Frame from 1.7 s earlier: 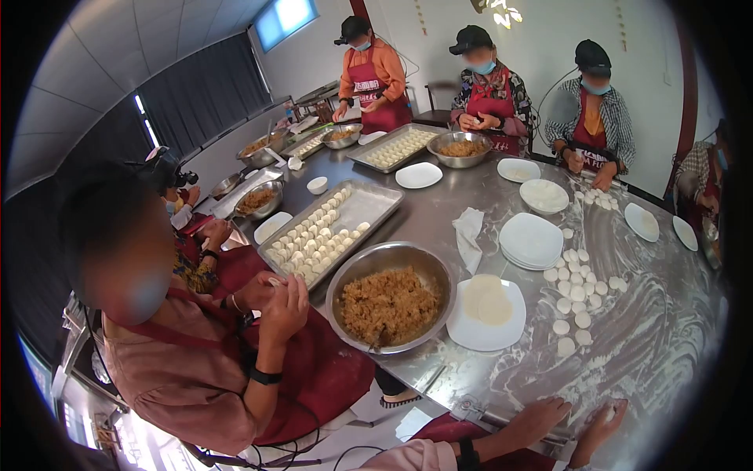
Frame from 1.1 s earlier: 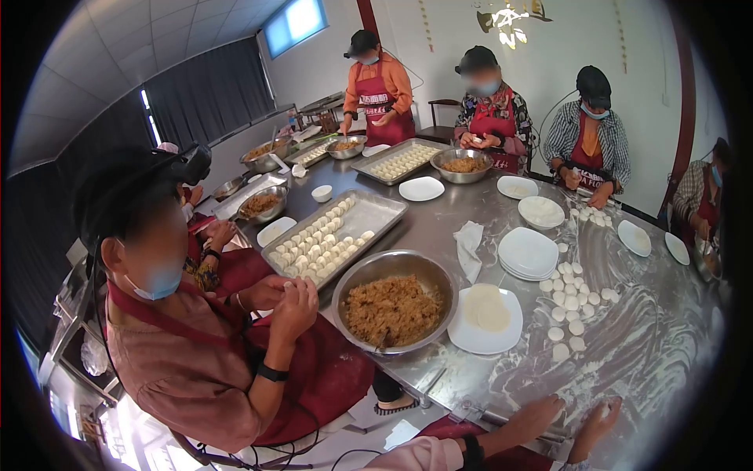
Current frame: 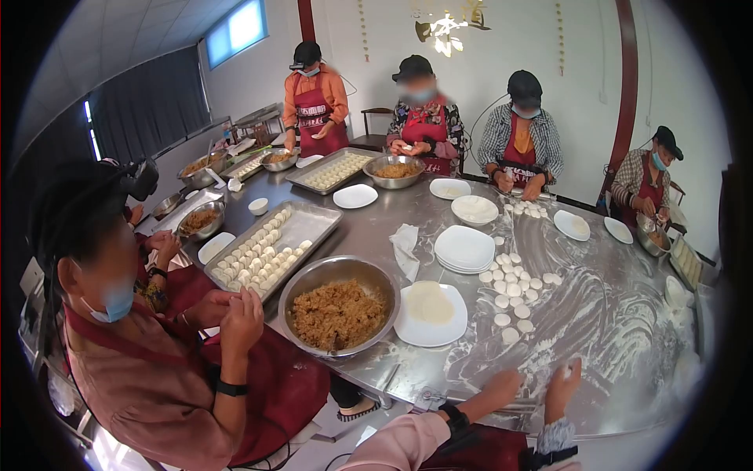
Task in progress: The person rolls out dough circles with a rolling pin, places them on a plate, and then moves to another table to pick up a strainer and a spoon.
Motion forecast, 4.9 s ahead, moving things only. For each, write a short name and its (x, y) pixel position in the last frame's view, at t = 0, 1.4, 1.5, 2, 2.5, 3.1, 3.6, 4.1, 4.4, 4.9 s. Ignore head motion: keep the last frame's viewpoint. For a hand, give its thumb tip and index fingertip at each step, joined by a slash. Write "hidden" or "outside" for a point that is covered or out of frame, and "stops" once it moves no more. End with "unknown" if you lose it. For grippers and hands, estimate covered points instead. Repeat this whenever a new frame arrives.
steel rolling pin: (500, 407) (503, 412) (501, 416) (502, 411) (501, 405) (499, 397) (501, 398) (506, 403) (495, 392) (493, 397)
right hand: (564, 369)/(567, 365) (561, 372)/(576, 361) (567, 379)/(580, 371) (564, 375)/(578, 366) (555, 362)/(569, 355) (557, 351)/(564, 347) (558, 356)/(564, 353) (561, 369)/(566, 366) (557, 348)/(562, 346) (560, 355)/(565, 353)

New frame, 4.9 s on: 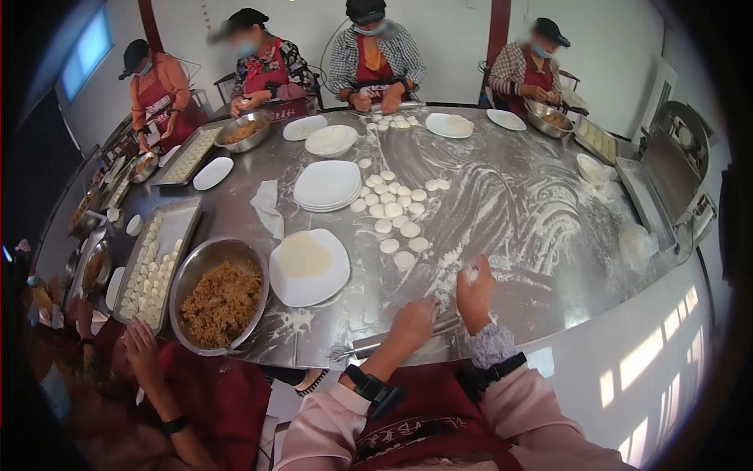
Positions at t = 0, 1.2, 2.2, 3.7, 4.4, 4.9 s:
steel rolling pin: (406, 337) (417, 347) (414, 344) (420, 345) (409, 335) (413, 342)
white dough round: (434, 312) (309, 258) stops
white dough round: (404, 260) (415, 320) (434, 325) (433, 327) (436, 313) (438, 320)
left hand: (434, 309)/(434, 305) (415, 318)/(415, 306) (431, 317)/(429, 311) (423, 318)/(427, 312) (433, 304)/(435, 302) (431, 312)/(433, 307)
right hand: (466, 270)/(471, 265) (480, 292)/(483, 290) (474, 286)/(478, 283) (476, 295)/(480, 292) (466, 272)/(471, 267) (472, 284)/(478, 280)

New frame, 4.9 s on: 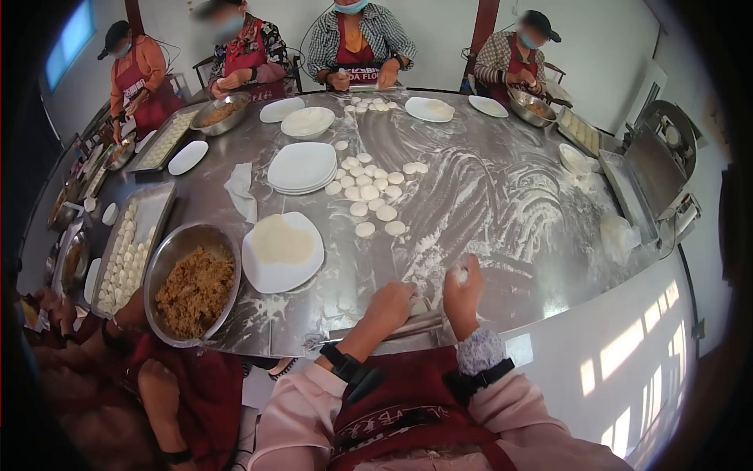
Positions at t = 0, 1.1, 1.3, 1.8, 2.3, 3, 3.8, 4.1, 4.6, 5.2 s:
steel rolling pin: (391, 330) (390, 343) (382, 330) (384, 334) (391, 334) (385, 327) (377, 322) (393, 337) (394, 333) (382, 319)
white dough round: (415, 306) (411, 316) (414, 305) (334, 255) (366, 275) (411, 300) (411, 313) stops
left hand: (408, 298)/(410, 293) (403, 306)/(406, 300) (414, 306)/(414, 297) (335, 254)/(335, 236) (396, 299)/(398, 291) (409, 298)/(407, 297) (410, 293)/(410, 288) (403, 307)/(406, 304) (407, 302)/(407, 300) (416, 286)/(414, 288)
right hand: (451, 270)/(458, 266) (458, 288)/(462, 286) (448, 262)/(452, 260) (454, 271)/(458, 268) (456, 274)/(459, 272) (450, 265)/(454, 262) (440, 246)/(442, 242) (459, 280)/(463, 277) (454, 274)/(459, 270) (439, 246)/(444, 244)

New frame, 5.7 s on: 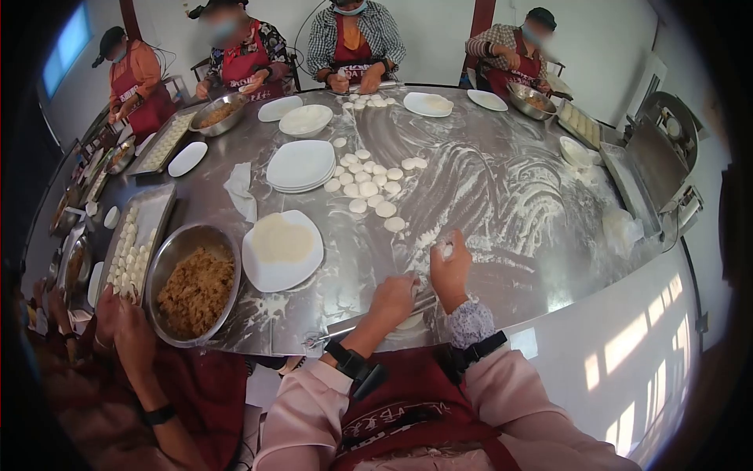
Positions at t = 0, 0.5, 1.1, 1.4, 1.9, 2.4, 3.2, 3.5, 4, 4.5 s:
steel rolling pin: (380, 318) (387, 323) (397, 338) (382, 321) (384, 323) (384, 328) (407, 327) (408, 334) (393, 326) (382, 313)
white dough round: (412, 309) (415, 301) (406, 311) (412, 309) (414, 301) (408, 303) (282, 241) stops
white dough round: (394, 224) (394, 224) (394, 224) (394, 224) (394, 224) (394, 224) (402, 232) (403, 299) hidden hidden
left hand: (412, 285)/(410, 281) (414, 290)/(414, 283) (399, 296)/(400, 288) (410, 290)/(412, 285) (409, 290)/(410, 289) (405, 303)/(406, 295) (402, 244)/(404, 236) (400, 297)/(396, 285) (419, 301)/(418, 299) (417, 288)/(415, 286)
right hand: (439, 246)/(443, 240) (447, 256)/(451, 253) (460, 281)/(464, 279) (442, 250)/(447, 246) (446, 256)/(453, 251) (452, 265)/(455, 261) (455, 271)/(459, 268) (458, 274)/(463, 272) (447, 261)/(452, 257) (442, 244)/(448, 241)

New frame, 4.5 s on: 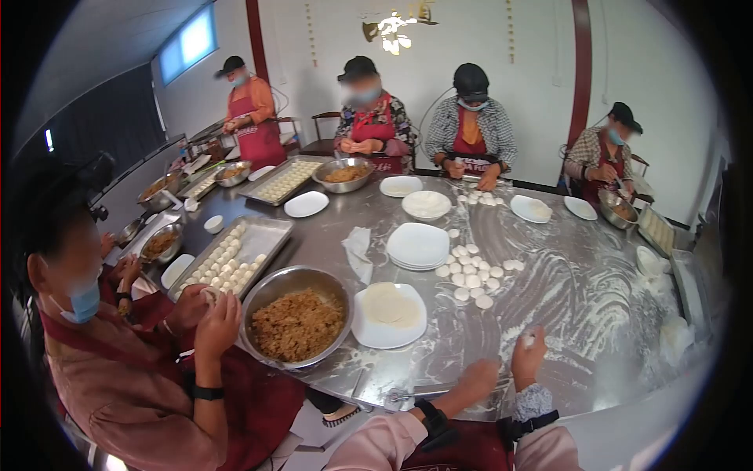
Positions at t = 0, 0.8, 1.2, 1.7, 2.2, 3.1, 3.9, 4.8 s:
steel rolling pin: (461, 386) (464, 395) (467, 402) (466, 397) (466, 396) (470, 404) (480, 394) (506, 390)
left hand: (495, 372)/(493, 370) (488, 382)/(490, 379) (486, 385)/(488, 380) (488, 383)/(489, 379) (492, 383)/(494, 378) (485, 374)/(485, 373) (496, 381)/(497, 375) (497, 385)/(496, 380)
right hand: (527, 338)/(531, 336) (528, 354)/(533, 351) (533, 367)/(537, 363) (533, 361)/(536, 358) (531, 356)/(535, 354) (537, 369)/(551, 357) (529, 353)/(533, 352) (528, 348)/(535, 345)

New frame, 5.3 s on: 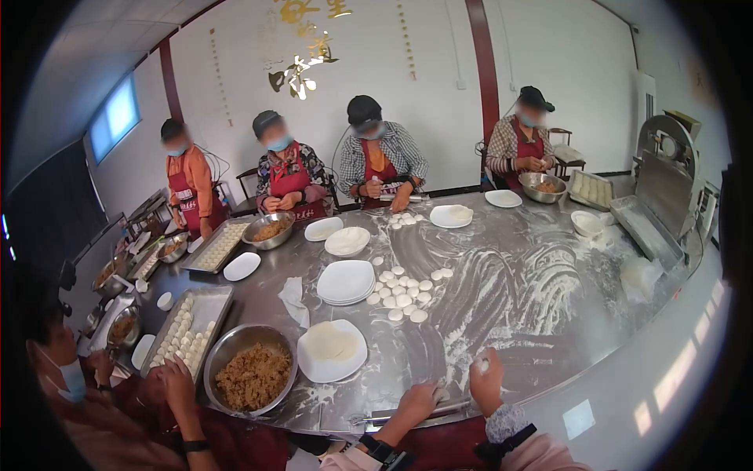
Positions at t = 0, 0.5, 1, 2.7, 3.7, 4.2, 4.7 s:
steel rolling pin: (421, 412) (418, 408) (422, 395) hidden hidden hidden hidden
white dough round: (440, 393) (331, 342) (331, 342) (331, 342) (331, 342) (331, 342) hidden
flat metal spoon: hidden hidden hidden (374, 225) (254, 224) (411, 255) (645, 288)
left hand: (440, 390)/(439, 384) (373, 374)/(367, 360) (421, 403)/(417, 384) (414, 387)/(412, 374) (421, 402)/(417, 388) (370, 291)/(359, 276) (637, 289)/(634, 294)
right hand: (477, 361)/(480, 358) (470, 355)/(472, 352) (465, 287)/(465, 281) (380, 228)/(380, 228) (271, 229)/(268, 230) (429, 268)/(423, 273) (660, 278)/(648, 283)

